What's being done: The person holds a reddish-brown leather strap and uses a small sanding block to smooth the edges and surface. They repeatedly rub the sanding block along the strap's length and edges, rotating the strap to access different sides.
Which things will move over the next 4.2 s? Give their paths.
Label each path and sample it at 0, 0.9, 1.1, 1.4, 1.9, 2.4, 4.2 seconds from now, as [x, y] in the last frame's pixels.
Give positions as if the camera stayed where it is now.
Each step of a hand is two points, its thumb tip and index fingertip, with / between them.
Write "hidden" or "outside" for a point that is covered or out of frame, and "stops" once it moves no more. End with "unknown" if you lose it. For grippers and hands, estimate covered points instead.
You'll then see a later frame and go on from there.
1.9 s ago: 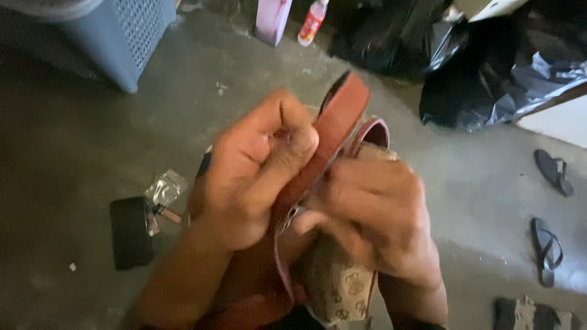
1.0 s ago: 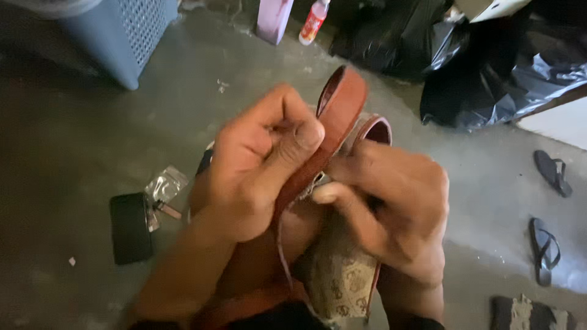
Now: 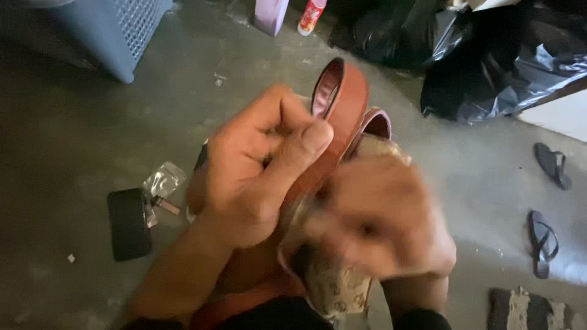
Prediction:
reddish-brown leather handbag strap: [330, 154] [340, 144] [329, 140] [327, 148] [328, 142] [324, 141] [315, 149]
small grey and yellow sanding block: [303, 218] [329, 170] [321, 171] [282, 230] [303, 200] [316, 178] [429, 130]
left hand: [319, 129]/[304, 152] [326, 125]/[309, 154] [317, 116]/[303, 149] [315, 119]/[301, 152] [319, 111]/[308, 146] [310, 113]/[324, 143] [306, 118]/[295, 173]
right hand: [317, 233]/[348, 237] [333, 178]/[364, 208] [325, 181]/[340, 194] [291, 239]/[312, 242] [324, 203]/[345, 218] [322, 194]/[341, 195] [421, 152]/[408, 182]

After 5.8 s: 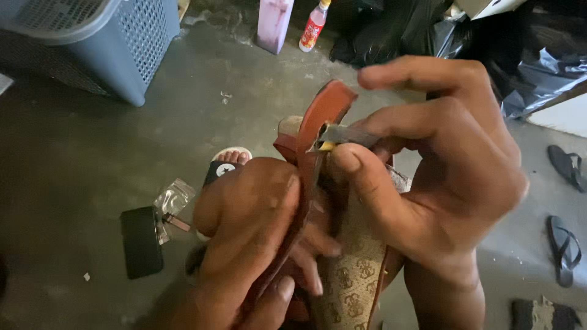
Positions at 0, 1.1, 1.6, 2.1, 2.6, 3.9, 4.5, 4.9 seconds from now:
reddish-brown leather handbag strap: [307, 165] [352, 203] [354, 198] [347, 182] [349, 175] [331, 96] [338, 126] [374, 135]
small grey and yellow sanding block: [338, 139] [402, 162] [377, 190] [364, 192] [361, 195] [361, 113] [359, 121] [431, 102]
left hand: [271, 268]/[312, 280] [318, 230]/[318, 163] [331, 204]/[325, 230] [335, 191]/[356, 167] [338, 179]/[364, 171] [339, 68]/[339, 115] [350, 83]/[359, 113] [392, 94]/[400, 127]
right hand: [345, 134]/[363, 136] [407, 177]/[430, 153] [370, 204]/[377, 216] [395, 194]/[373, 205] [375, 195]/[373, 196] [347, 148]/[384, 104] [355, 157]/[370, 123] [403, 143]/[432, 115]

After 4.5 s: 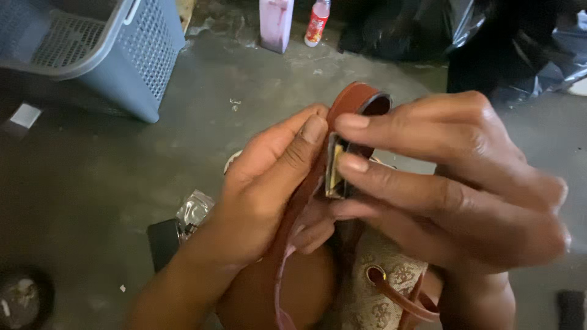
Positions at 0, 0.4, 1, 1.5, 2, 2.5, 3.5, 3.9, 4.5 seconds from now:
reddish-brown leather handbag strap: [316, 170] [357, 178] [464, 220] [451, 239] [429, 239] [412, 189] [397, 200] [382, 200] [357, 204]
small grey and yellow sanding block: [337, 167] [415, 144] outside [552, 168] [515, 226] [412, 283] [358, 279] [356, 275] [377, 237]
left hand: [324, 123]/[339, 153] [372, 132]/[386, 166] [479, 168]/[498, 229] [488, 179]/[481, 238] [460, 182]/[487, 222] [408, 187]/[437, 173] [383, 192]/[407, 211] [373, 195]/[381, 223] [359, 186]/[372, 211]
right hand: [335, 209]/[349, 169] [386, 193]/[418, 158] [566, 188]/outside [514, 209]/[565, 177] [487, 271]/[522, 239] [472, 305]/[410, 276] [377, 260]/[395, 222] [395, 265]/[361, 259] [375, 268]/[363, 250]

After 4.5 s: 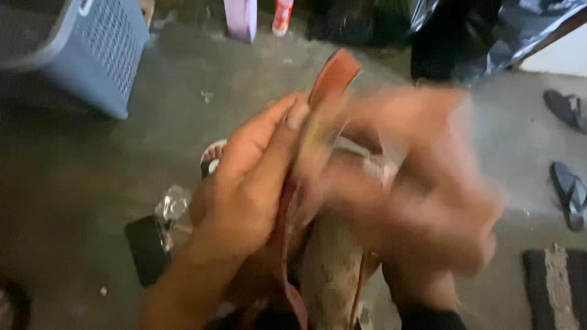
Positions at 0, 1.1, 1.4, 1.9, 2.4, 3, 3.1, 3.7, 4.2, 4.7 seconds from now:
reddish-brown leather handbag strap: [307, 128] [309, 137] [303, 145] [306, 147] [300, 144] [291, 146] [293, 138] [283, 143] [292, 141] [300, 152]
small grey and yellow sanding block: [316, 138] [278, 192] [326, 121] [278, 199] [323, 124] [311, 120] [285, 181] [341, 132] [303, 178] [315, 193]
left hand: [306, 109]/[322, 136] [297, 121]/[319, 147] [299, 123]/[314, 150] [296, 127]/[305, 160] [294, 120]/[305, 155] [285, 115]/[284, 151] [281, 113]/[284, 155] [271, 108]/[274, 160] [277, 113]/[279, 163] [282, 118]/[279, 172]
right hand: [316, 163]/[307, 154] [285, 203]/[282, 203] [325, 156]/[322, 147] [325, 157]/[315, 151] [331, 156]/[316, 151] [302, 177]/[297, 169] [292, 197]/[284, 194] [360, 171]/[360, 141] [312, 203]/[326, 174] [298, 199]/[318, 198]

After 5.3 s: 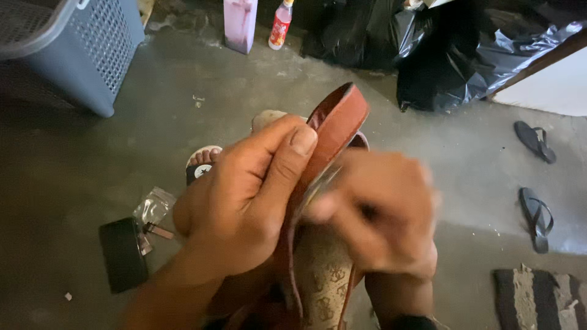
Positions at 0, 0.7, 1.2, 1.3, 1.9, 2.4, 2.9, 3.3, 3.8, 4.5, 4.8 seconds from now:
reddish-brown leather handbag strap: [316, 163] [320, 161] [326, 167] [328, 157] [320, 160] [317, 169] [313, 177] [317, 177] [311, 167] [308, 170] [306, 174]
small grey and yellow sanding block: [318, 190] [343, 164] [312, 199] [350, 152] [326, 183] [340, 160] [298, 235] [307, 217] [315, 197] [322, 179] [302, 208]
left hand: [307, 137]/[288, 187] [308, 138]/[291, 185] [315, 136]/[310, 176] [310, 137]/[308, 178] [305, 138]/[312, 175] [303, 147]/[300, 188] [301, 145]/[293, 187] [305, 148]/[297, 188] [300, 141]/[307, 168] [301, 140]/[309, 169] [295, 142]/[297, 180]
right hand: [322, 190]/[325, 207] [323, 188]/[343, 215] [325, 197]/[326, 216] [334, 176]/[340, 200] [321, 193]/[332, 213] [321, 199]/[326, 224] [338, 200]/[355, 219] [313, 222]/[319, 229] [320, 192]/[330, 217] [314, 205]/[319, 216] [301, 221]/[305, 234]

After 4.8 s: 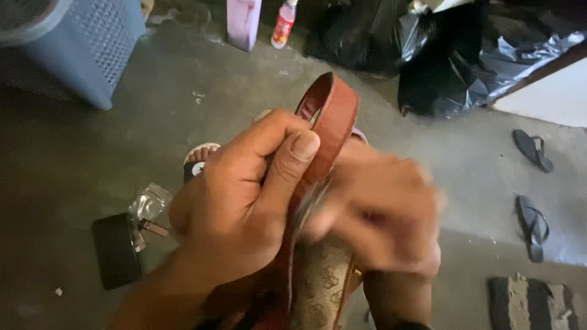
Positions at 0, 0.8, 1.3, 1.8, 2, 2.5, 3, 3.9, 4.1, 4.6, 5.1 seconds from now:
reddish-brown leather handbag strap: [317, 167] [324, 166] [321, 175] [322, 171] [327, 172] [336, 167] [333, 170] [333, 175] [332, 176] [337, 150] [330, 160]
small grey and yellow sanding block: [312, 203] [340, 171] [293, 238] [344, 169] [347, 173] [313, 207] [364, 142] [320, 206] [321, 206] [344, 168] [354, 161]
left hand: [308, 133]/[306, 173] [308, 136]/[306, 178] [316, 141]/[322, 169] [310, 141]/[315, 175] [312, 145]/[319, 174] [318, 141]/[322, 172] [320, 150]/[317, 174] [317, 147]/[316, 178] [317, 145]/[313, 174] [323, 148]/[324, 173] [320, 142]/[305, 176]
right hand: [312, 216]/[313, 230] [322, 199]/[323, 220] [297, 234]/[322, 235] [326, 194]/[332, 215] [324, 205]/[334, 220] [325, 207]/[337, 214] [345, 188]/[357, 197] [331, 202]/[344, 215] [330, 208]/[338, 219] [345, 180]/[358, 201] [352, 184]/[367, 191]

